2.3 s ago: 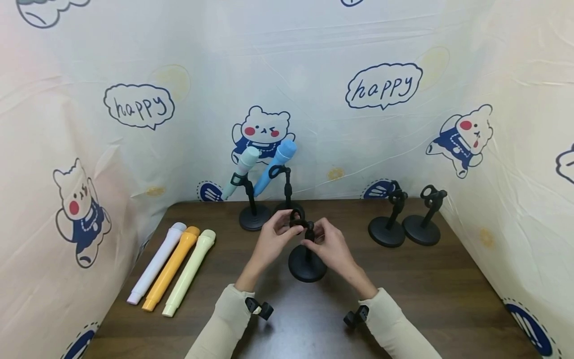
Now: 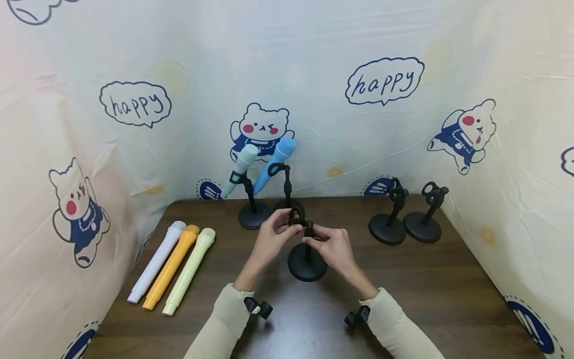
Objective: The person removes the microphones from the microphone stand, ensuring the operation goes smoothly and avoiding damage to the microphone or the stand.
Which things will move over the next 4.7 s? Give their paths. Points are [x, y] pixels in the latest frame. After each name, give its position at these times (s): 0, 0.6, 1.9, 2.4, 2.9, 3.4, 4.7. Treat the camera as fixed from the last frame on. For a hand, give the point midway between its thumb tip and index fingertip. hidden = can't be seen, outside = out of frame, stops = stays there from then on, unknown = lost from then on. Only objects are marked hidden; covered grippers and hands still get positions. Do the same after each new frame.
black microphone stand: [308, 248] [308, 247] [324, 238] [339, 229] [348, 221] [352, 216] [355, 216]
left hand: [290, 219] [290, 219] [284, 209] [275, 198] [271, 190] [273, 184] [285, 180]
right hand: [297, 232] [295, 242] [315, 231] [330, 220] [340, 213] [345, 207] [351, 208]

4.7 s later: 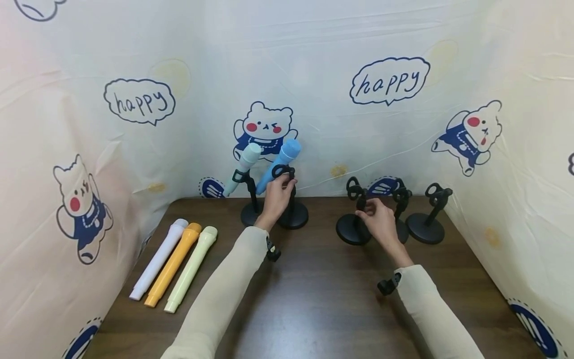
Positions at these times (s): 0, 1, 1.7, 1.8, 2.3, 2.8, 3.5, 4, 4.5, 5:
black microphone stand: [292, 194] [300, 216] [312, 240] stops
blue microphone: [279, 166] [284, 186] [298, 209] [299, 210] [299, 209] [300, 208] [301, 208] [300, 216] stops
left hand: [287, 179] [295, 201] [308, 225] [308, 225] [293, 218] [302, 204] stops
right hand: [353, 208] [318, 227] [303, 232] stops

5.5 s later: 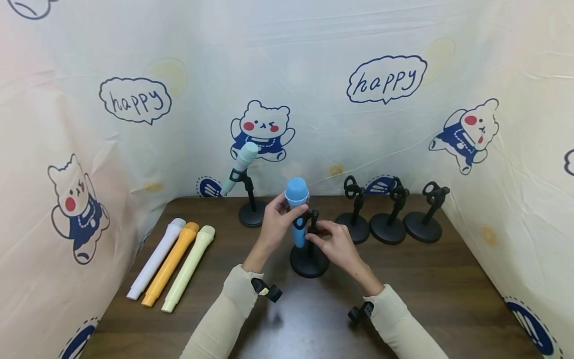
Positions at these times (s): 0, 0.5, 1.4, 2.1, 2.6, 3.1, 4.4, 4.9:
blue microphone: [299, 211] [296, 199] [265, 160] [220, 197] [219, 236] [216, 251] [209, 261] [209, 261]
left hand: [295, 199] [295, 183] [257, 138] [218, 173] [216, 221] [209, 239] [299, 210] [297, 208]

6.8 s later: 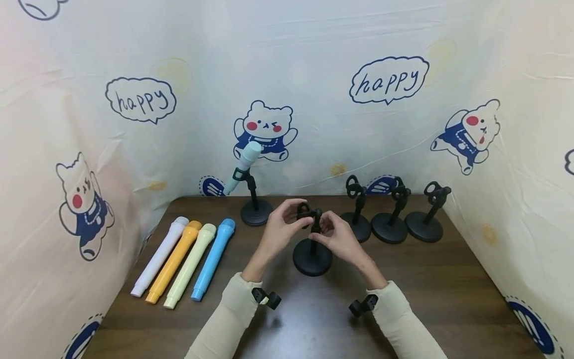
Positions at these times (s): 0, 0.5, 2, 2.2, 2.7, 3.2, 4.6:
left hand: [301, 210] [301, 210] [300, 220] stops

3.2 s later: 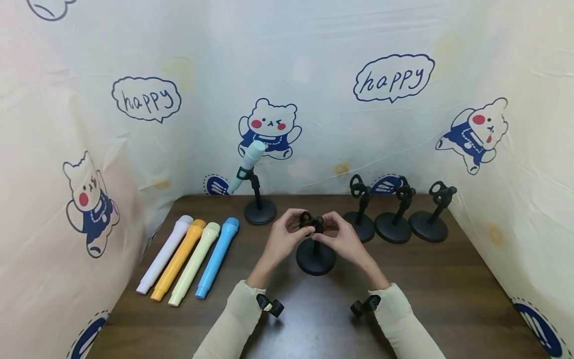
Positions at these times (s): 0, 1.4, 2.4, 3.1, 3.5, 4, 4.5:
black microphone stand: [317, 242] [317, 242] [317, 243] [327, 244] [338, 243] [357, 242] [383, 239]
left hand: [302, 220] [303, 221] [304, 221] [307, 218] [292, 213] [266, 199] [240, 187]
right hand: [308, 228] [311, 233] [306, 234] [317, 233] [330, 231] [353, 231] [381, 227]

